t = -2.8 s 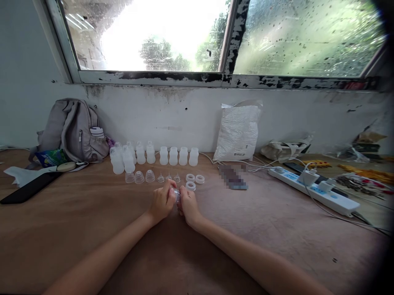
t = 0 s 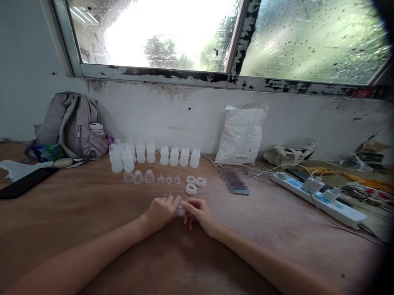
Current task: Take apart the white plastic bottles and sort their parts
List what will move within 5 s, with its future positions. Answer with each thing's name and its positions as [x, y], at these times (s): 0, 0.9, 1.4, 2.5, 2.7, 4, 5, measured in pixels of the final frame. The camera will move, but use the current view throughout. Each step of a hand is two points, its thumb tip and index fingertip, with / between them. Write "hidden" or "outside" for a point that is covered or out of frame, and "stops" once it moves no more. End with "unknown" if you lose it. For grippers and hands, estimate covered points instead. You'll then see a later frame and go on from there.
clear dome cap: [179, 208] [172, 194] [173, 197] [123, 184] stops
white screw ring: [182, 209] [190, 192] [190, 192] [189, 194] [189, 195] [178, 206] [176, 212]
clear silicone nipple: hidden [186, 193] [187, 193] [185, 194] [186, 194] [173, 205] [170, 211]
left hand: [180, 210]/[177, 204] [177, 203]/[174, 189] [178, 204]/[177, 194] [128, 189]/[123, 179] [127, 184]/[118, 172] [181, 215]/[180, 200] [181, 221]/[180, 206]
right hand: [183, 203]/[183, 211] [194, 191]/[193, 198] [194, 191]/[195, 195] [193, 192]/[194, 196] [193, 191]/[194, 195] [183, 207]/[181, 203] [179, 212]/[178, 212]

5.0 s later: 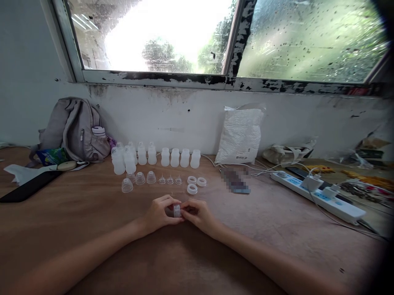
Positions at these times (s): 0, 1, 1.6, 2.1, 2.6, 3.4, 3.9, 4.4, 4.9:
white screw ring: [177, 211] [177, 210] [176, 207] [176, 204] [177, 206] [183, 199] stops
clear silicone nipple: [172, 211] [173, 209] [171, 206] [171, 204] [175, 207] [177, 200] [173, 200] [169, 195] [160, 186]
left hand: [183, 220]/[181, 205] [184, 220]/[181, 205] [182, 215]/[180, 205] [182, 215]/[180, 199] [177, 200]/[179, 196] [177, 200]/[181, 199] [170, 196]/[172, 195] [169, 193]/[170, 191] [160, 185]/[163, 182]
right hand: [181, 211]/[179, 212] [182, 213]/[181, 209] [179, 208]/[179, 208] [182, 208]/[179, 207] [180, 214]/[180, 196] [180, 206]/[179, 193] [183, 204]/[182, 190] stops

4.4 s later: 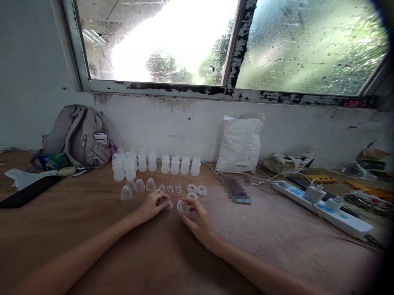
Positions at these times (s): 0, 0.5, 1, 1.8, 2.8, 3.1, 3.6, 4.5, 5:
white screw ring: [182, 207] [183, 208] [205, 199] [204, 198] [211, 191] [211, 190] [213, 190] hidden hidden
clear silicone nipple: [169, 204] [160, 194] stops
white plastic bottle body: [152, 164] [152, 164] [152, 164] [152, 164] [152, 164] [152, 164] [153, 156] [181, 182] [176, 205]
capped bottle top with ring and nipple: [151, 153] [151, 153] [151, 153] [151, 153] [151, 153] [151, 153] [152, 143] [191, 176] [191, 189]
left hand: [169, 202]/[170, 200] [160, 193]/[162, 190] [161, 195]/[162, 190] [162, 197]/[162, 192] [160, 179]/[162, 177] [156, 150]/[154, 149] [156, 143]/[154, 141] [191, 187]/[184, 179] [196, 200]/[191, 196]
right hand: [183, 214]/[182, 202] [184, 212]/[184, 201] [206, 203]/[201, 194] [204, 202]/[201, 194] [211, 194]/[207, 187] [212, 193]/[207, 187] [211, 191]/[208, 184] [192, 169]/[192, 178] [192, 176]/[197, 189]

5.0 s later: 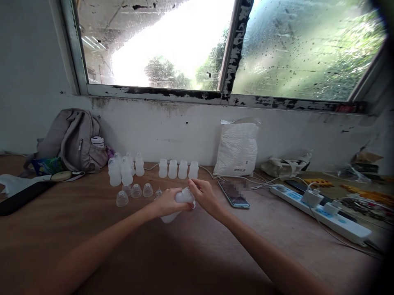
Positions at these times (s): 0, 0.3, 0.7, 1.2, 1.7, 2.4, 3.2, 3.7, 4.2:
white plastic bottle body: [173, 211] [174, 212] [174, 215] [173, 216] [169, 212] [169, 213] [151, 170] [152, 169] [154, 168]
capped bottle top with ring and nipple: [188, 194] [188, 194] [189, 195] [188, 197] [185, 192] [189, 196] [209, 167] [206, 170] [203, 173]
left hand: [193, 206]/[188, 201] [194, 202]/[190, 199] [194, 206]/[190, 206] [193, 208]/[190, 210] [187, 209]/[186, 209] [188, 210]/[188, 208] [155, 172]/[151, 163] [155, 171]/[150, 163] [157, 167]/[152, 156]
right hand: [189, 181]/[194, 194] [185, 180]/[193, 194] [186, 182]/[193, 195] [188, 183]/[195, 195] [187, 195]/[181, 189] [189, 196]/[183, 188] [208, 167]/[208, 162] [203, 171]/[203, 166] [201, 173]/[199, 167]

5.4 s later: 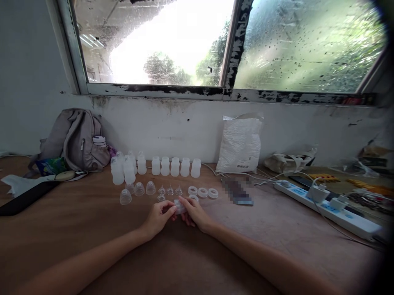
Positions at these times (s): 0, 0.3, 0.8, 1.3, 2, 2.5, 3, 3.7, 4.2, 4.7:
capped bottle top with ring and nipple: [179, 206] [180, 216] [180, 219] stops
left hand: [176, 207]/[178, 211] [175, 218]/[177, 224] [172, 224]/[176, 223] [171, 224]/[173, 226] [172, 225]/[173, 226] [171, 224]/[173, 227] [173, 222]/[178, 225] [175, 225]/[174, 232] [173, 225]/[173, 232] [176, 223]/[176, 230]
right hand: [179, 197]/[178, 208] [181, 208]/[181, 217] [177, 229]/[175, 212] [175, 223]/[175, 214] [174, 227]/[175, 218] [175, 227]/[176, 218] [177, 233]/[174, 211] [176, 232]/[178, 217] [177, 233]/[177, 215] [178, 226]/[175, 214]

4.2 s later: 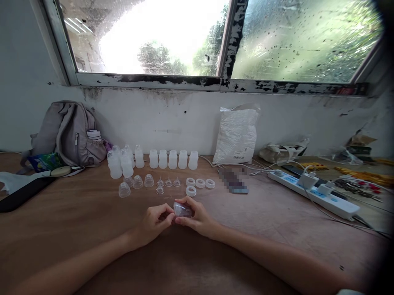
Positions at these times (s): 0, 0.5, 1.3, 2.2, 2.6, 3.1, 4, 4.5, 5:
left hand: [173, 214]/[173, 220] [176, 212]/[176, 218] [174, 210]/[172, 207] [175, 217]/[171, 205] [172, 204]/[175, 203] [175, 209]/[177, 210] stops
right hand: [177, 221]/[177, 205] [177, 215]/[175, 204] [179, 219]/[178, 203] [177, 218]/[174, 203] [177, 214]/[177, 199] [176, 212]/[174, 198] [177, 219]/[175, 202] [177, 215]/[175, 199] [179, 214]/[178, 196]

